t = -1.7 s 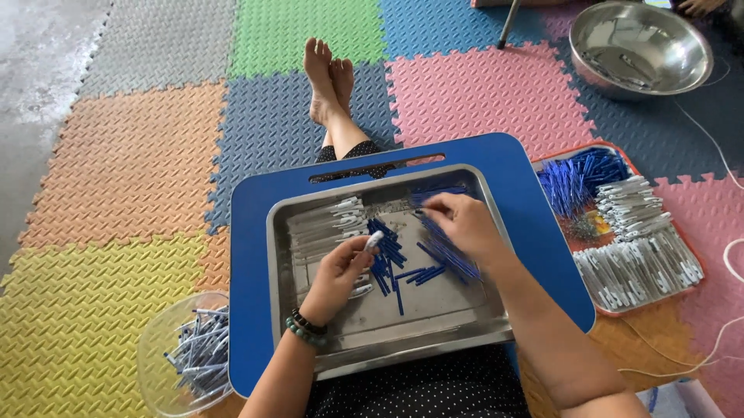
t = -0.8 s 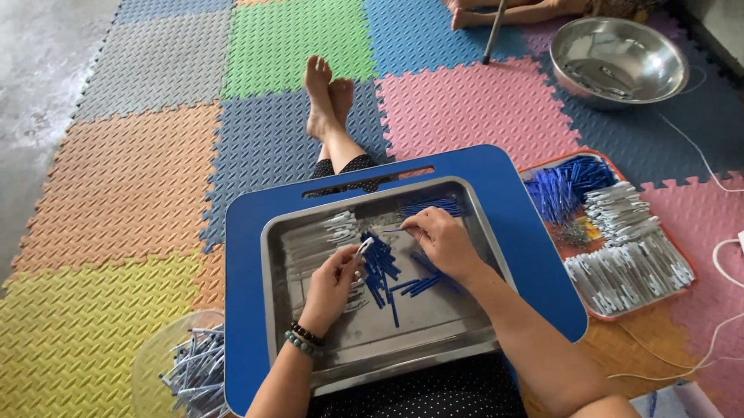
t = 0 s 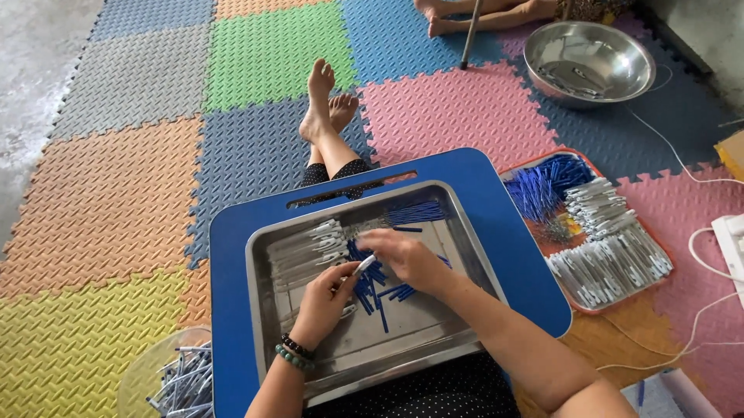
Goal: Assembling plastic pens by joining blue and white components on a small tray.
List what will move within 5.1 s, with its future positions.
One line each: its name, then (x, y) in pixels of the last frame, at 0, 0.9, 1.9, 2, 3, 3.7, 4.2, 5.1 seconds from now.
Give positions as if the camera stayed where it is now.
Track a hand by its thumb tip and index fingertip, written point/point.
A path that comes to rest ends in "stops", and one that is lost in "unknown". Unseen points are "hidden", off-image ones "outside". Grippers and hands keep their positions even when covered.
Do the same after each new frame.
clear pen barrel with white clip: (358, 271) (342, 261) (355, 266) (359, 267) (360, 268) (361, 269) (240, 272) hidden
short blue pen plunger: hidden (407, 225) (377, 242) (379, 244) (377, 256) hidden hidden hidden
left hand: (352, 280)/(359, 264) (340, 268)/(342, 248) (349, 279)/(354, 267) (352, 280)/(355, 269) (353, 280)/(355, 270) (352, 282)/(357, 272) (242, 283)/(243, 266) (327, 308)/(324, 289)
right hand: (374, 254)/(357, 248) (402, 230)/(401, 224) (389, 235)/(385, 230) (388, 235)/(387, 229) (378, 254)/(378, 257) (377, 256)/(377, 259) (385, 238)/(382, 234) (385, 248)/(383, 244)

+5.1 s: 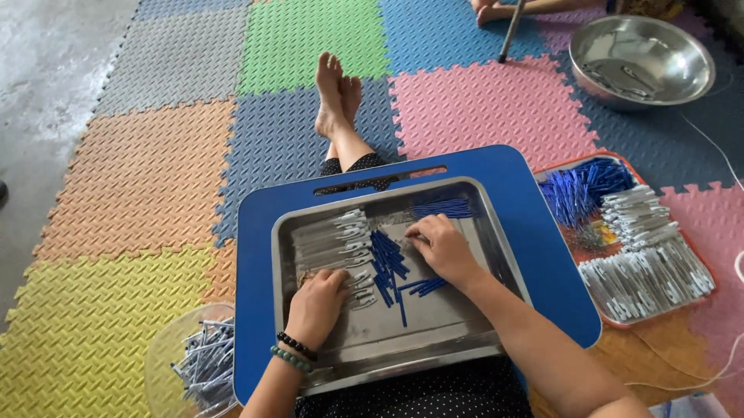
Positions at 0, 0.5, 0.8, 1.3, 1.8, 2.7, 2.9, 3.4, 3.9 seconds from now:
clear pen barrel with white clip: (346, 282) (371, 256) (372, 256) (376, 256) (358, 242) (372, 253) (378, 256) (372, 252) (346, 243)
thin blue ink refill: hidden hidden hidden hidden (434, 234) (397, 238) (399, 242) hidden hidden
left hand: (346, 294)/(344, 276) (366, 264)/(375, 248) (365, 261)/(375, 246) (367, 263)/(377, 249) (353, 251)/(363, 236) (363, 261)/(373, 248) (368, 264)/(378, 252) (364, 260)/(373, 247) (336, 240)/(340, 229)
right hand: (409, 239)/(407, 235) (394, 248)/(387, 242) (397, 244)/(393, 239) (395, 245)/(391, 239) (441, 231)/(441, 229) (410, 236)/(404, 233) (405, 236)/(400, 235) (402, 232)/(389, 223) (401, 262)/(403, 259)

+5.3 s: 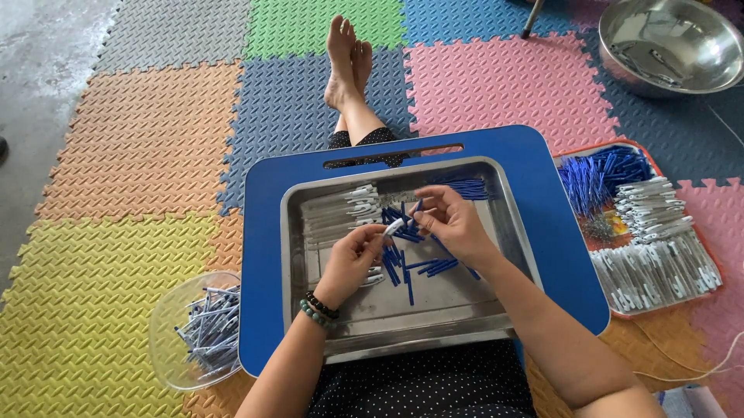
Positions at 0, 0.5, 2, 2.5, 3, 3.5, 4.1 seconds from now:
left hand: (380, 242)/(387, 230) (377, 238)/(385, 227) (383, 245)/(391, 238) (378, 251)/(385, 243) (378, 251)/(386, 245) (374, 246)/(382, 241) (226, 283)/(211, 269)
right hand: (417, 215)/(416, 192) (413, 227)/(407, 219) (414, 238)/(414, 242) (423, 228)/(422, 234) (421, 232)/(419, 234) (421, 220)/(418, 230) (429, 222)/(432, 220)

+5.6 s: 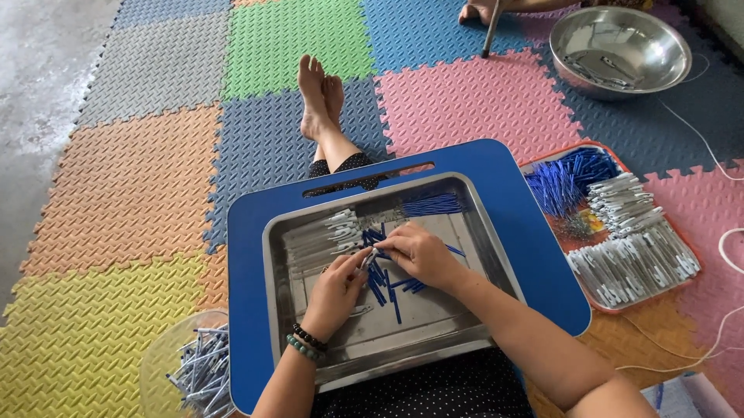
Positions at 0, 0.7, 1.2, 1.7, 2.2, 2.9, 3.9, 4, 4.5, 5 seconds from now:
clear pen barrel with white clip: (367, 259) (349, 252) (353, 248) (360, 259) (367, 258) (336, 252) (363, 253) stops
thin blue ink refill: hidden hidden (423, 240) (386, 237) hidden hidden hidden hidden hidden hidden
left hand: (363, 277)/(369, 247) (356, 261)/(350, 239) (347, 261)/(351, 245) (355, 269)/(361, 256) (359, 272)/(366, 261) (327, 249)/(328, 231) (358, 268)/(366, 248) (357, 269)/(366, 248) (355, 269)/(363, 257) (355, 270)/(360, 260)
right hand: (386, 251)/(378, 246) (433, 231)/(432, 229) (431, 243)/(432, 241) (400, 237)/(397, 235) (385, 245)/(370, 234) (385, 278)/(381, 278) (391, 243)/(383, 234) (392, 242)/(384, 235) (390, 248)/(392, 237) (393, 247)/(391, 248)

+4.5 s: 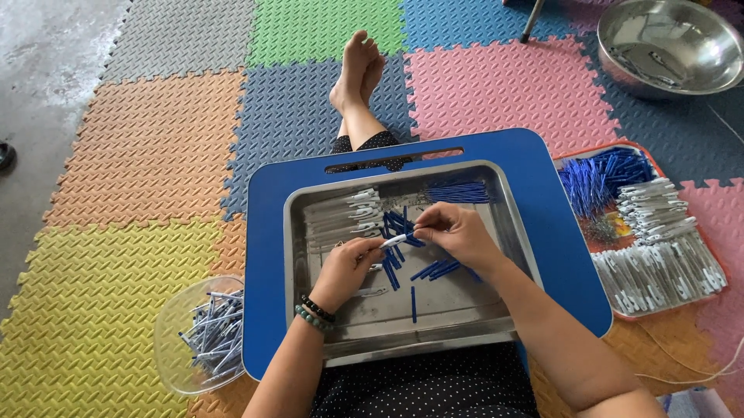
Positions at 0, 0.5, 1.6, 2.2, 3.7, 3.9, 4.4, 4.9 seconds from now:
clear pen barrel with white clip: (388, 243) (387, 243) (302, 222) hidden hidden hidden hidden hidden
clear pen barrel with white clip: hidden hidden (350, 277) (358, 274) (377, 237) (373, 233) (382, 242) (383, 243)
thin blue ink refill: hidden hidden hidden hidden hidden (445, 229) (446, 233) (413, 230)
left hand: (376, 253)/(384, 242) (376, 254)/(382, 245) (297, 238)/(301, 226) (360, 282)/(356, 270) (381, 249)/(384, 230) (375, 244)/(378, 228) (381, 253)/(384, 236) (380, 257)/(384, 241)
right hand: (414, 235)/(417, 224) (417, 235)/(414, 236) (422, 224)/(418, 222) (415, 236)/(417, 232) (454, 224)/(453, 220) (459, 245)/(459, 237) (461, 243)/(460, 241) (428, 230)/(418, 228)

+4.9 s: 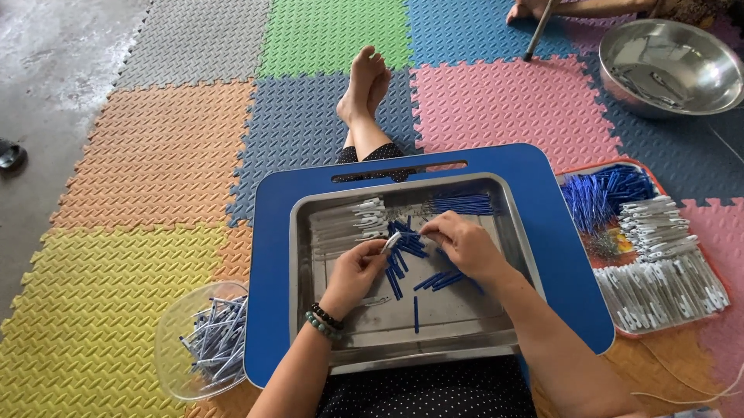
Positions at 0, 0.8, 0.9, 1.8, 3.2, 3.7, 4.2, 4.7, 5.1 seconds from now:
clear pen barrel with white clip: (387, 246) (401, 259) (392, 246) (388, 240) (396, 245) (397, 252) stops
short blue pen plunger: hidden hidden hidden hidden (418, 224) (419, 235) (416, 242) hidden hidden
left hand: (384, 260)/(387, 245) (394, 272)/(403, 257) (390, 259)/(397, 245) (385, 253)/(388, 239) (388, 260)/(395, 245) (388, 266)/(393, 256) (391, 268)/(395, 257) stops
right hand: (432, 235)/(422, 233) (410, 246)/(402, 233) (433, 231)/(427, 215) (418, 265)/(419, 254) (430, 219)/(429, 210) (428, 228)/(425, 221) (416, 238)/(418, 239) stops

